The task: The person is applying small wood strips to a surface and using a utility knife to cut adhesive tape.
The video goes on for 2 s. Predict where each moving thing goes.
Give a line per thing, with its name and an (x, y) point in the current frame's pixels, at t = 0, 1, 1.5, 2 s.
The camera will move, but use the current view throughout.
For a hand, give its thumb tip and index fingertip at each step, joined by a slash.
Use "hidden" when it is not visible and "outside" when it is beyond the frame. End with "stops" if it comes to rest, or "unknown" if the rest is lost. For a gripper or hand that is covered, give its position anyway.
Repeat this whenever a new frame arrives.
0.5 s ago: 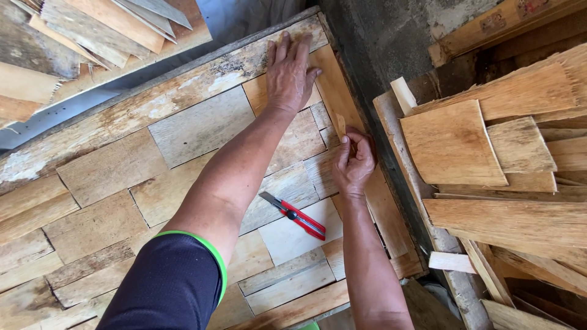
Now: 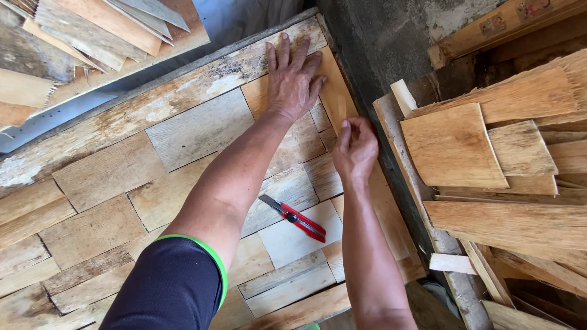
small piece of brown adhesive tape: (342, 109) (328, 59) (327, 57) (328, 64)
left hand: (325, 78)/(318, 53) (314, 86)/(315, 56) (320, 89)/(308, 43) (325, 86)/(316, 49)
right hand: (347, 123)/(345, 122) (335, 58)/(338, 63) (332, 54)/(331, 61) (333, 58)/(335, 65)

